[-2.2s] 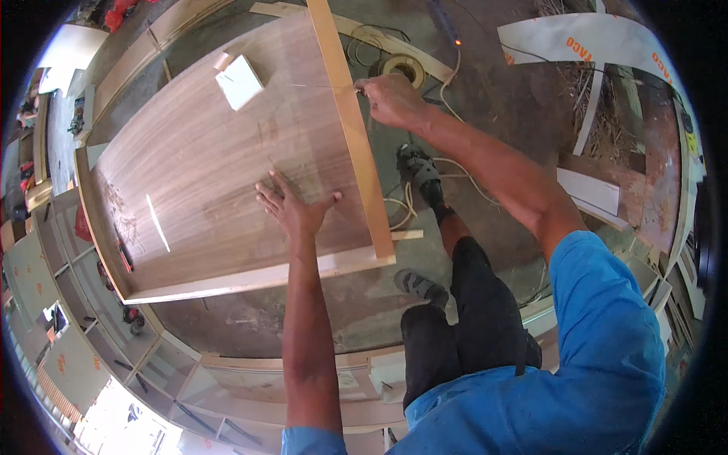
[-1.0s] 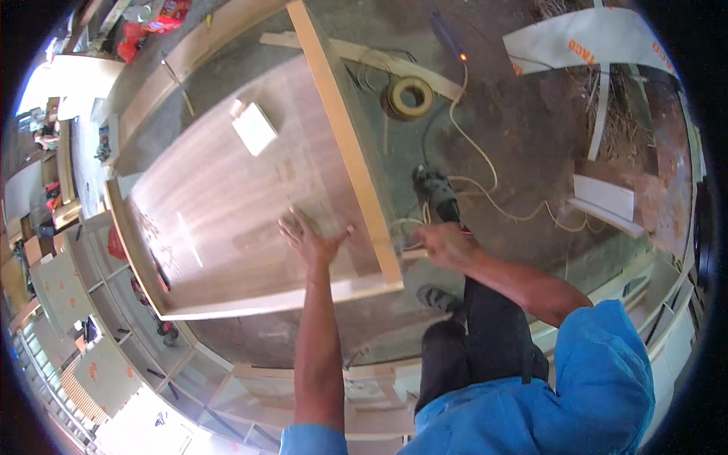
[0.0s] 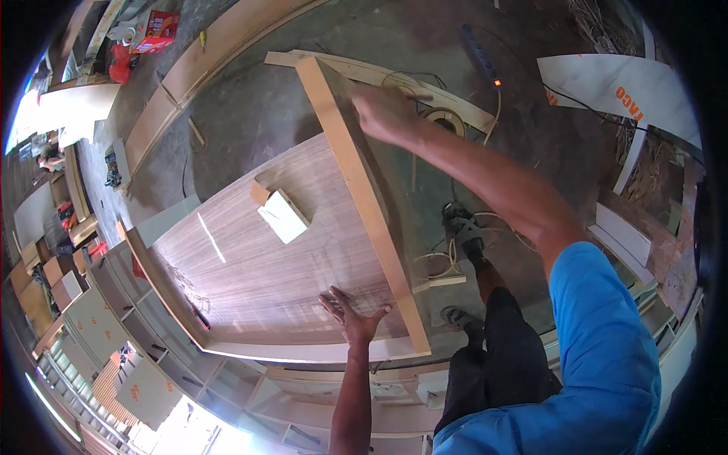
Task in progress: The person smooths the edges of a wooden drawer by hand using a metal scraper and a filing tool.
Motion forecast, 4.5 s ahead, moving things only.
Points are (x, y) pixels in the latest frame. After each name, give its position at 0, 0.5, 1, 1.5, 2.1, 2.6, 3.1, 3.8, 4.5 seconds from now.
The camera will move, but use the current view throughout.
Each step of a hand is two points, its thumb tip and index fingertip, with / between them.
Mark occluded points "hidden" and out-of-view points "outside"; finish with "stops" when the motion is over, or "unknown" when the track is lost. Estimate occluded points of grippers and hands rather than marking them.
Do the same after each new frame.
flat metal scraper blade with red end: (355, 96) (366, 125) (404, 250) (429, 326) (440, 201) (327, 43) (331, 44) (396, 222) (430, 332)
left hand: (390, 310)/(329, 290) (391, 308)/(332, 287) (388, 298)/(328, 279) (384, 290)/(324, 271) (388, 302)/(328, 282) unknown
right hand: (357, 104)/(352, 94) (374, 133)/(365, 125) (416, 256)/(406, 245) (433, 330)/(432, 323) (447, 208)/(440, 199) (339, 51)/(338, 48) (342, 53)/(338, 48) (406, 230)/(402, 221) (440, 335)/(436, 329)

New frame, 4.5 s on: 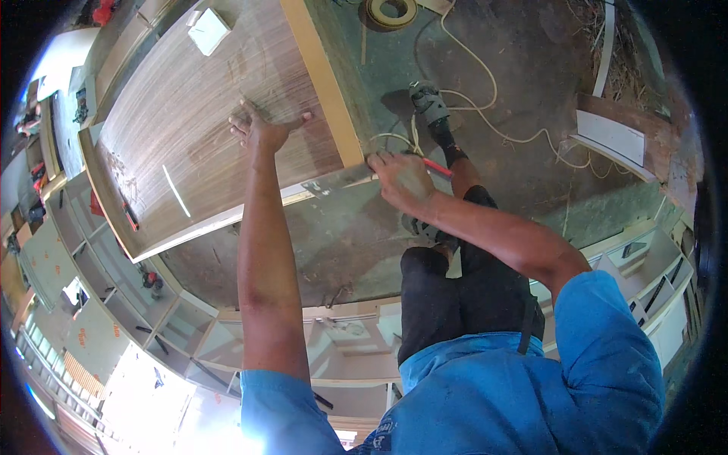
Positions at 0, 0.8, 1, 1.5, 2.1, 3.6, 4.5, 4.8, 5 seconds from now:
flat metal scraper blade with red end: (369, 171) (351, 138) (393, 185) outside outside (348, 127) (329, 109) (343, 100) (334, 63)
left hand: (310, 119)/(240, 101) (309, 122)/(237, 106) (314, 119)/(241, 101) (314, 128)/(242, 109) (311, 134)/(242, 116) (303, 124)/(237, 105) (294, 134)/(234, 106) (301, 129)/(235, 108) (306, 125)/(239, 104)
right hand: (384, 177)/(376, 165) (368, 138)/(366, 130) (396, 188)/(392, 180) outside outside (364, 130)/(353, 118) (351, 118)/(340, 99) (353, 112)/(347, 101) (342, 75)/(337, 67)

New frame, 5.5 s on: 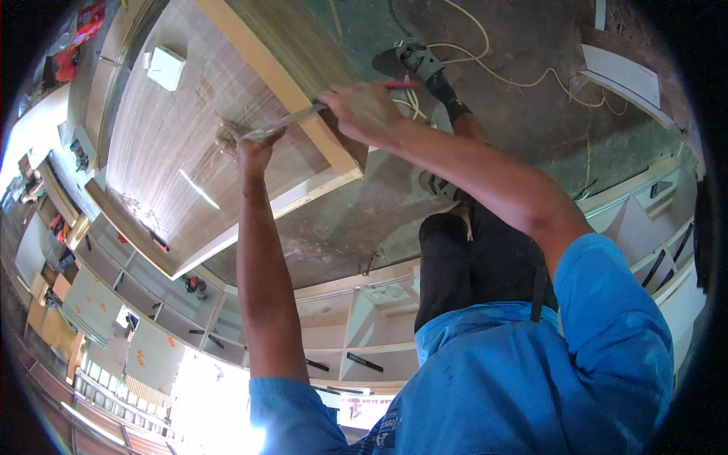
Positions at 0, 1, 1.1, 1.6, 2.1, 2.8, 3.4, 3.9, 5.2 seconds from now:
flat metal scraper blade with red end: (321, 107) (455, 73) (440, 83) (440, 48) outside outside outside outside (386, 94)
left hand: (286, 131)/(225, 119) (351, 142)/(289, 96) (329, 115)/(259, 81) outside/(137, 1) (261, 93)/(222, 113) unknown
right hand: (348, 120)/(335, 106) (445, 83)/(447, 91) (435, 87)/(437, 101) (438, 49)/(435, 65) outside outside outside outside (395, 121)/(386, 107)

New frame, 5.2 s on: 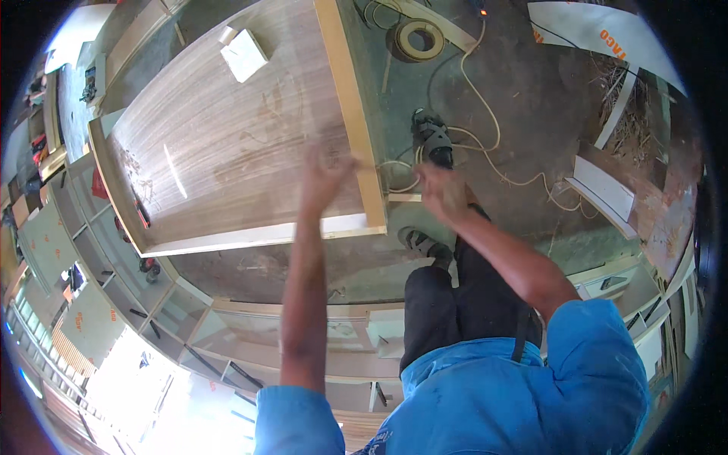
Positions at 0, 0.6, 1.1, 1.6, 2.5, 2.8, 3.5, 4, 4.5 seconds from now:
flat metal scraper blade with red end: (416, 171) (376, 136) (408, 163) (404, 235) outside outside (351, 24) (380, 145) (398, 237)
left hand: (335, 153)/(314, 142) (298, 269)/(283, 270) (350, 306)/(339, 306) (347, 293)/(335, 294) (349, 80)/(335, 81) (367, 181)/(357, 182) (344, 255)/(347, 257) (369, 317)/(367, 319) (369, 301)/(362, 303)
right hand: (416, 195)/(412, 181) (384, 146)/(382, 137) (409, 168)/(405, 157) (414, 238)/(405, 227) outside outside (361, 30)/(354, 21) (391, 153)/(377, 140) (410, 234)/(396, 226)

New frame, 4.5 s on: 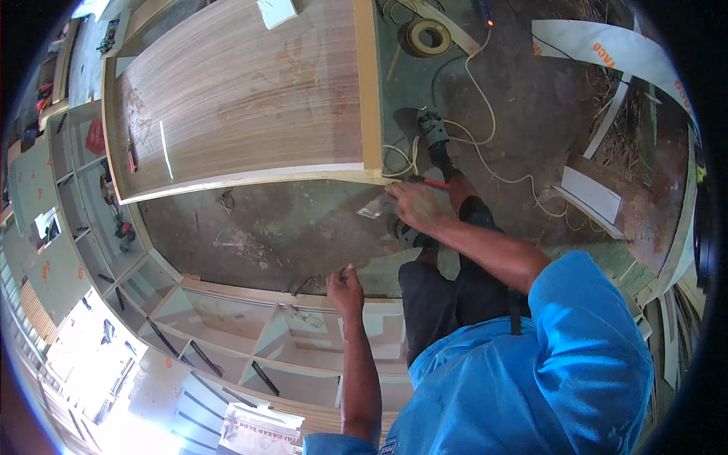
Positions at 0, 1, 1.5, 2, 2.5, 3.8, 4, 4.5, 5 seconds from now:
flat metal scraper blade with red end: (391, 195) outside outside outside outside outside (402, 2) outside (414, 56)
left hand: (352, 267)/(344, 271) (288, 180)/(286, 200) (234, 168)/(252, 191) (234, 170)/(254, 192) (232, 170)/(253, 194) (234, 163)/(254, 183) (235, 166)/(256, 185) (232, 161)/(252, 180) (236, 159)/(256, 180)
right hand: (403, 193)/(391, 182) outside outside outside outside outside (383, 7)/outside (370, 1)/outside (394, 58)/(405, 39)

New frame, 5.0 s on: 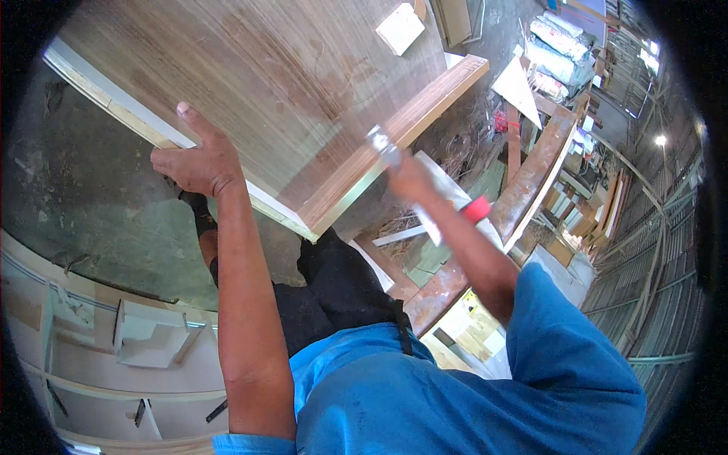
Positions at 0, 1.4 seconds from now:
flat metal scraper blade with red end: (403, 176) (356, 221)
right hand: (392, 165)/(405, 156) (352, 209)/(370, 203)

